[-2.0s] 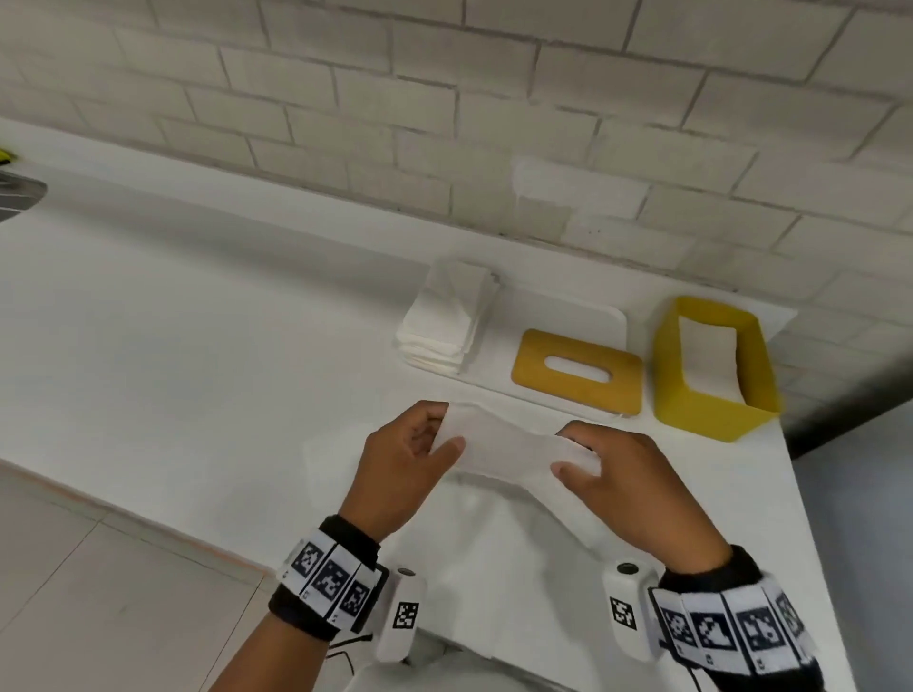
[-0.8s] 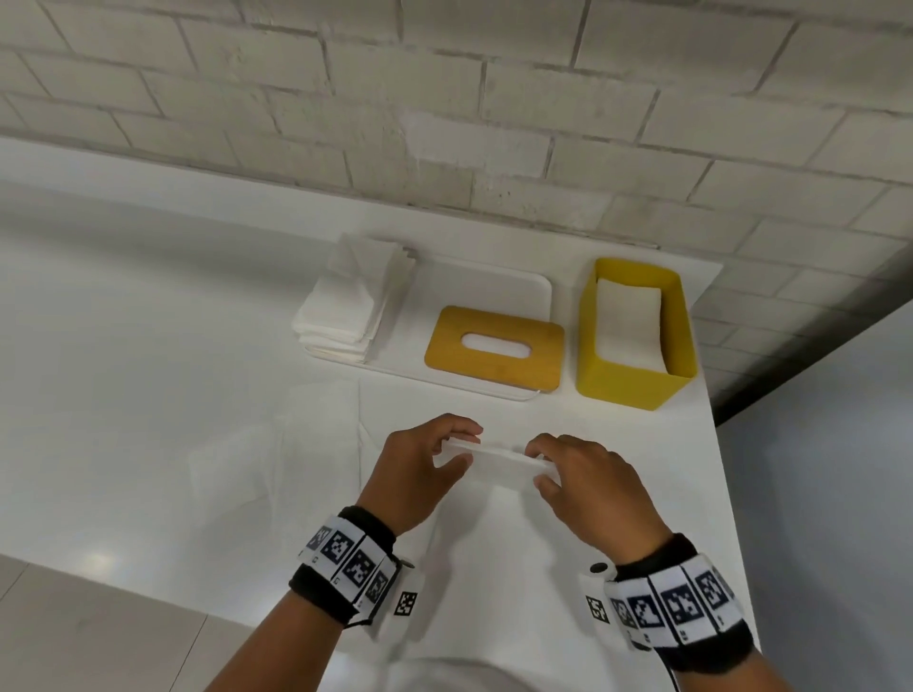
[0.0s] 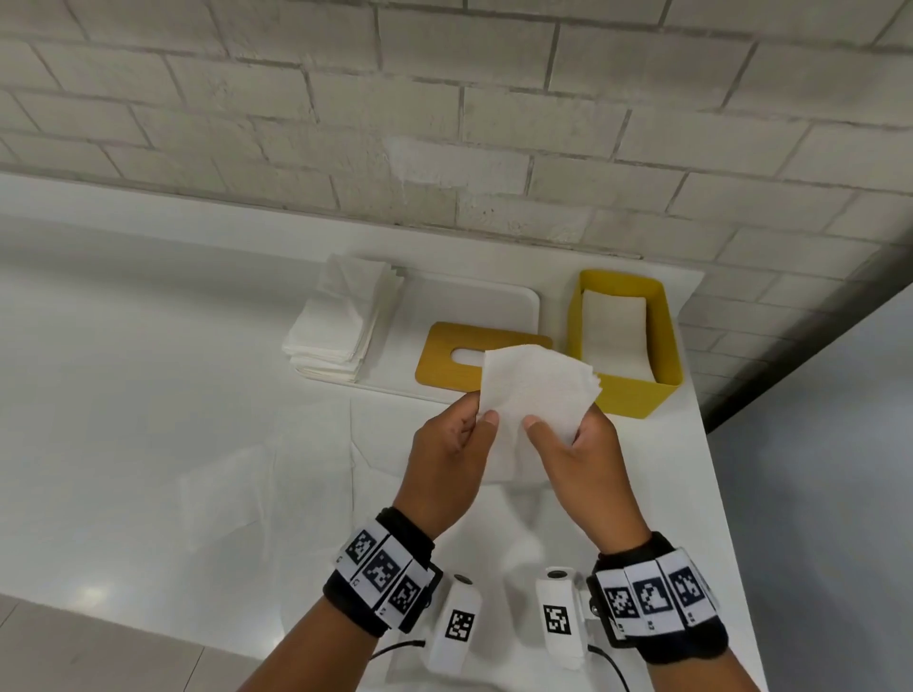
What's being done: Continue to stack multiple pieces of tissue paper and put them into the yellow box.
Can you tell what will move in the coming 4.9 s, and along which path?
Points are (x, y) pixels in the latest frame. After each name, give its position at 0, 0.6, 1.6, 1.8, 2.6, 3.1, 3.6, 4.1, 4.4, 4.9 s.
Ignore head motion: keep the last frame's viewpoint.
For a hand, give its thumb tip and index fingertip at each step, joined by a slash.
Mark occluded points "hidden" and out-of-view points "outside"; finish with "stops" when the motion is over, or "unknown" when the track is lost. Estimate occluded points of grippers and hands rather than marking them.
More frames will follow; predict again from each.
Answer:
thin stack of white tissues: (531, 405) (522, 433) (484, 405) (476, 396) (652, 324) (635, 325) (630, 320) (618, 334) stops
bunch of white tissue sheets: hidden hidden hidden hidden (367, 556) (367, 556) (367, 556) (367, 556) (367, 556) (316, 523)
left hand: (487, 410)/(507, 398) (489, 443)/(502, 419) (482, 428)/(487, 412) (478, 414)/(483, 392) (349, 438)/(358, 426) (310, 492)/(326, 481) (319, 506)/(333, 494) (314, 514)/(326, 499) (308, 521)/(321, 507) (213, 544)/(224, 526)
right hand: (533, 417)/(538, 387) (528, 437)/(534, 410) (527, 449)/(526, 431) (523, 435)/(520, 413) (654, 382)/(654, 368) (633, 364)/(638, 346) (629, 353)/(632, 330) (646, 388)/(635, 377) (441, 509)/(458, 477) (421, 477)/(424, 466)

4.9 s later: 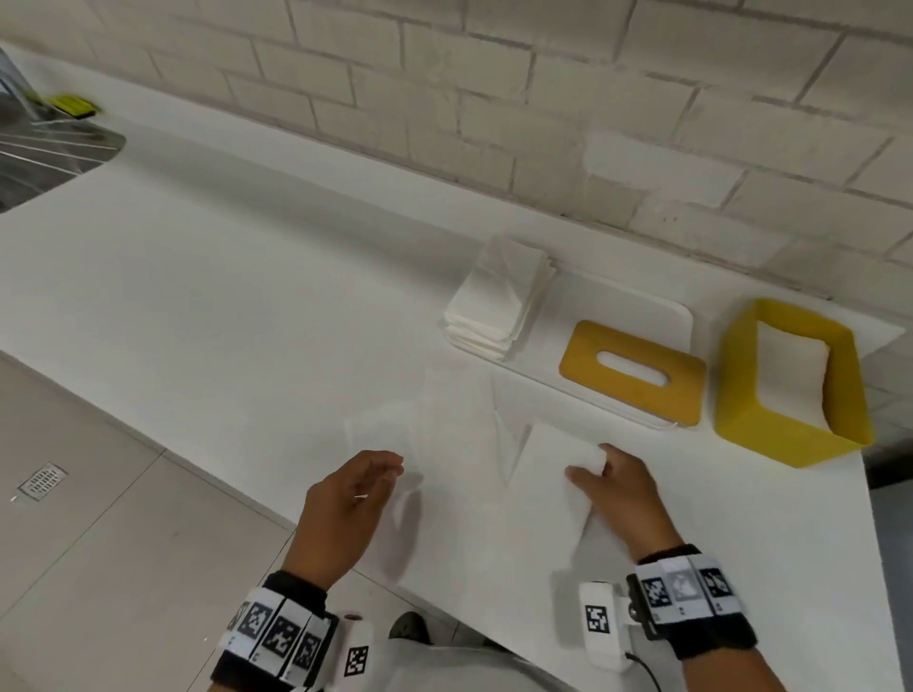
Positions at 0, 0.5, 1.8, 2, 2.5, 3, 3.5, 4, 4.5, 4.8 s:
bunch of white tissue sheets: (549, 492) (447, 430) (334, 481) (335, 476) (347, 470) (348, 457) (364, 475) (355, 482) (318, 492) (328, 496)
left hand: (388, 478)/(402, 466) (474, 440)/(482, 406) (342, 444)/(368, 441) (342, 440)/(367, 438) (352, 437)/(378, 436) (353, 433)/(381, 432) (378, 418)/(419, 416) (356, 426)/(385, 423) (294, 440)/(328, 447) (322, 450)/(348, 451)
right hand: (568, 468)/(570, 458) (531, 407)/(533, 399) (465, 426)/(499, 396) (472, 421)/(490, 388) (494, 397)/(485, 391) (515, 367)/(509, 375) (463, 427)/(465, 431) (460, 435)/(468, 427) (472, 456)/(492, 426) (473, 460)/(492, 424)

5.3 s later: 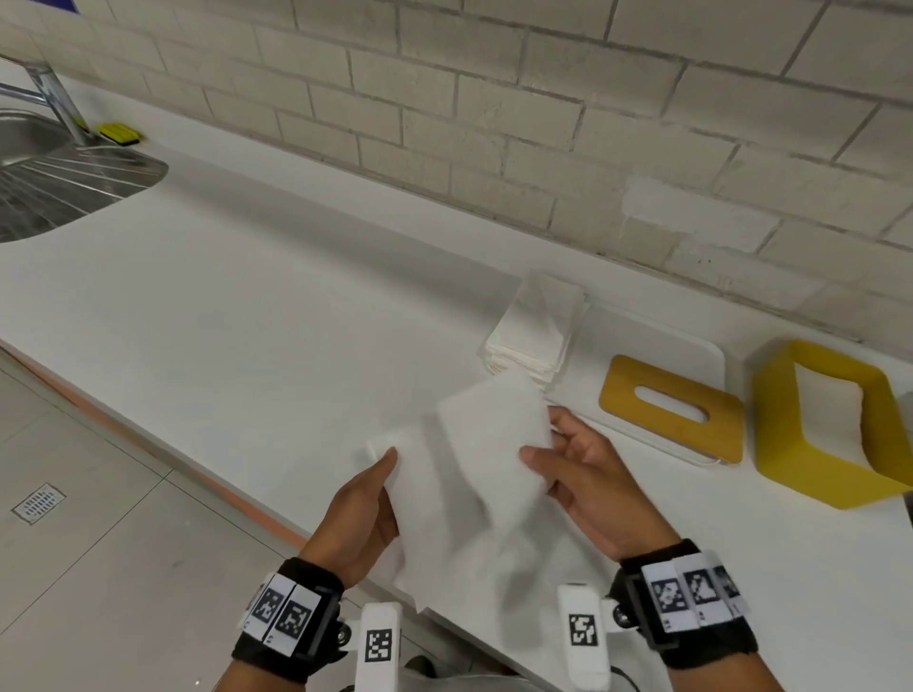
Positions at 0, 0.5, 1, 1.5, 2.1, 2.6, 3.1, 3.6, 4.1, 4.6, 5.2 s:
bunch of white tissue sheets: (442, 507) (462, 492) (384, 482) (372, 500) (408, 496) (505, 496) (499, 500) (474, 500) (421, 482) (515, 462) (532, 469)
left hand: (393, 455)/(424, 460) (405, 430)/(449, 426) (353, 457)/(377, 449) (333, 479)/(352, 468) (372, 468)/(395, 464) (455, 448)/(486, 443) (446, 449)/(488, 441) (447, 465)/(469, 462) (397, 460)/(416, 455) (467, 439)/(490, 437) (502, 429)/(533, 437)
right hand: (521, 459)/(514, 424) (484, 463)/(493, 424) (542, 481)/(566, 445) (545, 514)/(557, 500) (633, 478)/(609, 437) (546, 501)/(531, 430) (522, 487)/(521, 441) (534, 450)/(544, 434) (558, 436)/(564, 425) (604, 437)/(587, 378) (560, 423)/(570, 368)

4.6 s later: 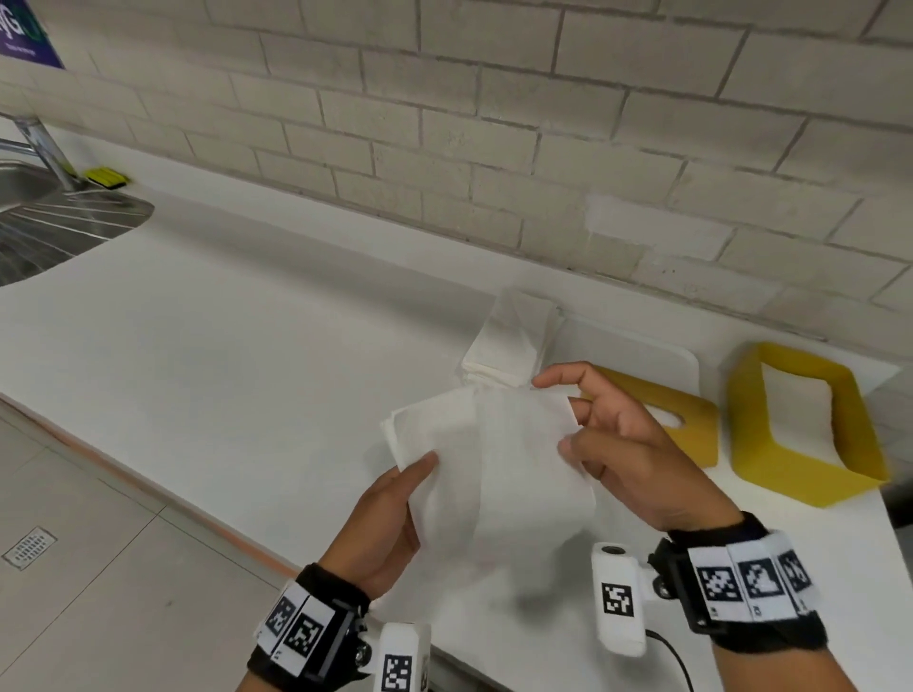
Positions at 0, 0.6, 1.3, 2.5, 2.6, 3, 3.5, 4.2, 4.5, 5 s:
bunch of white tissue sheets: (478, 478) (496, 484) (565, 481) (575, 499) (572, 502) (573, 494) (564, 484) (572, 438) (595, 442) (582, 459)
left hand: (433, 457)/(458, 454) (464, 446)/(499, 452) (513, 479)/(507, 460) (533, 487)/(554, 447) (533, 489)/(555, 449) (533, 481)/(551, 446) (527, 478)/(545, 441) (559, 452)/(560, 425) (571, 449)/(582, 426) (558, 472)/(571, 461)
right hand: (558, 448)/(539, 392) (521, 436)/(528, 382) (605, 485)/(596, 480) (619, 505)/(608, 492) (615, 510)/(604, 496) (613, 511)/(604, 497) (597, 496)/(588, 475) (590, 441)/(582, 417) (600, 448)/(602, 421) (591, 482)/(591, 458)

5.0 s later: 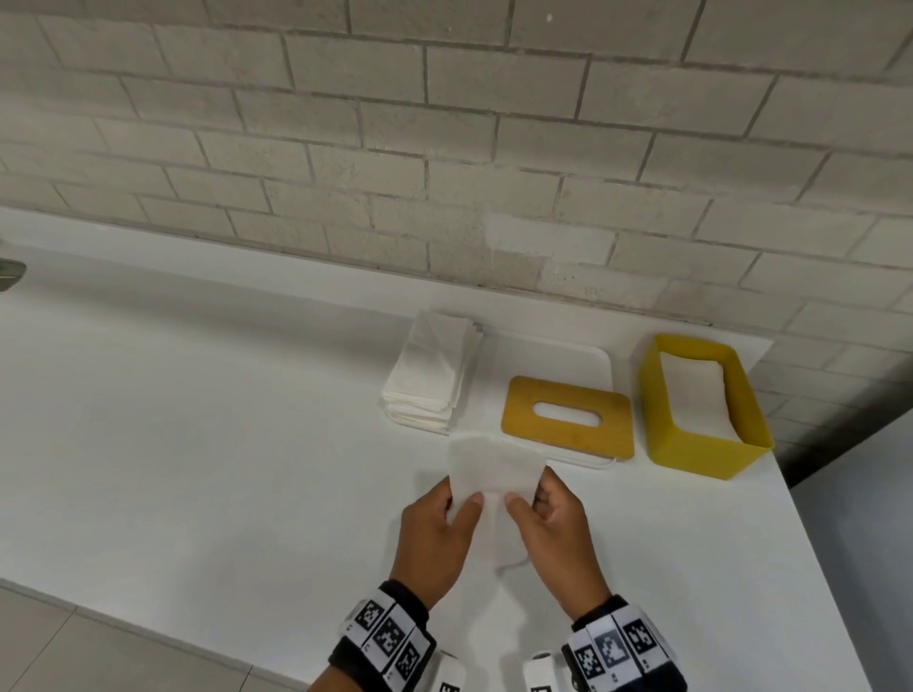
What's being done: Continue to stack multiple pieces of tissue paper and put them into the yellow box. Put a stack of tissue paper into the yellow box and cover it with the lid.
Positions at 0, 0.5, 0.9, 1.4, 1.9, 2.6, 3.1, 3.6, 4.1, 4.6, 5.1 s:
bunch of white tissue sheets: (496, 478) (506, 477) (684, 446) (726, 383) (713, 382) (441, 521) stops
yellow box: (702, 407) (702, 407) (702, 407) (702, 407) (702, 407) (702, 407) (734, 459) (677, 567) (516, 561) (446, 513) (442, 517)
left hand: (477, 494)/(487, 482) (508, 480)/(506, 462) (471, 487)/(475, 473) (443, 615)/(436, 579) (450, 618)/(444, 587) (456, 609)/(453, 570) (443, 613)/(442, 584) (528, 512)/(517, 468) (431, 498)/(442, 468) (362, 461)/(374, 430) (357, 436)/(361, 414)
right hand: (511, 498)/(507, 475) (568, 513)/(559, 482) (733, 495)/(728, 480) (729, 415)/(718, 408) (718, 409)/(720, 397) (766, 443)/(782, 428) (807, 518)/(798, 480) (799, 614)/(770, 569) (594, 525)/(569, 509) (538, 515)/(528, 470) (533, 468)/(530, 435)

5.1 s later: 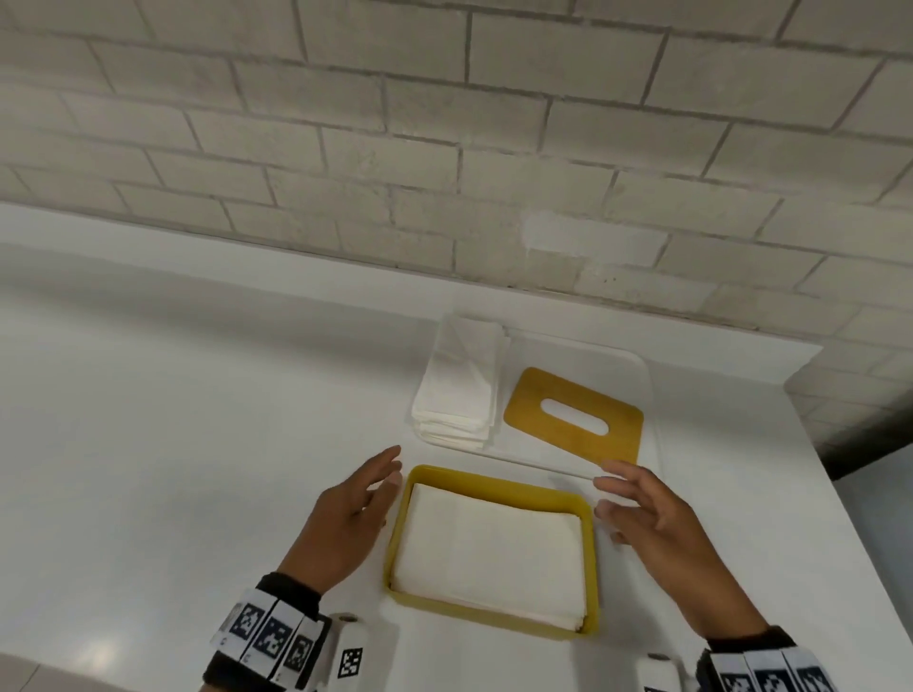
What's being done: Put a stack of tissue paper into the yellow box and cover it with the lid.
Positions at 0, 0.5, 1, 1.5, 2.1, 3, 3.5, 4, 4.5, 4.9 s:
thick stack of white tissues: (461, 375) (461, 375) (461, 376) (459, 372) (454, 393) (493, 549) stops
stack of folded white tissues: hidden hidden hidden hidden (459, 380) (459, 380) (459, 380) (465, 375) (462, 355) (467, 363)
left hand: (404, 476)/(405, 448) (427, 376)/(418, 377) (430, 388)/(427, 380) (429, 393)/(427, 388) (416, 360)/(410, 337) (421, 535)/(428, 471) (422, 496)/(426, 477) (447, 381)/(423, 359) (439, 378)/(434, 369) (444, 345)/(413, 320)
right hand: (603, 507)/(598, 469) (495, 381)/(499, 384) (474, 382)/(484, 388) (447, 364)/(464, 373) (469, 385)/(445, 362) (506, 527)/(477, 480) (514, 485)/(507, 472) (478, 368)/(488, 376) (457, 358)/(468, 367) (465, 348)/(483, 332)

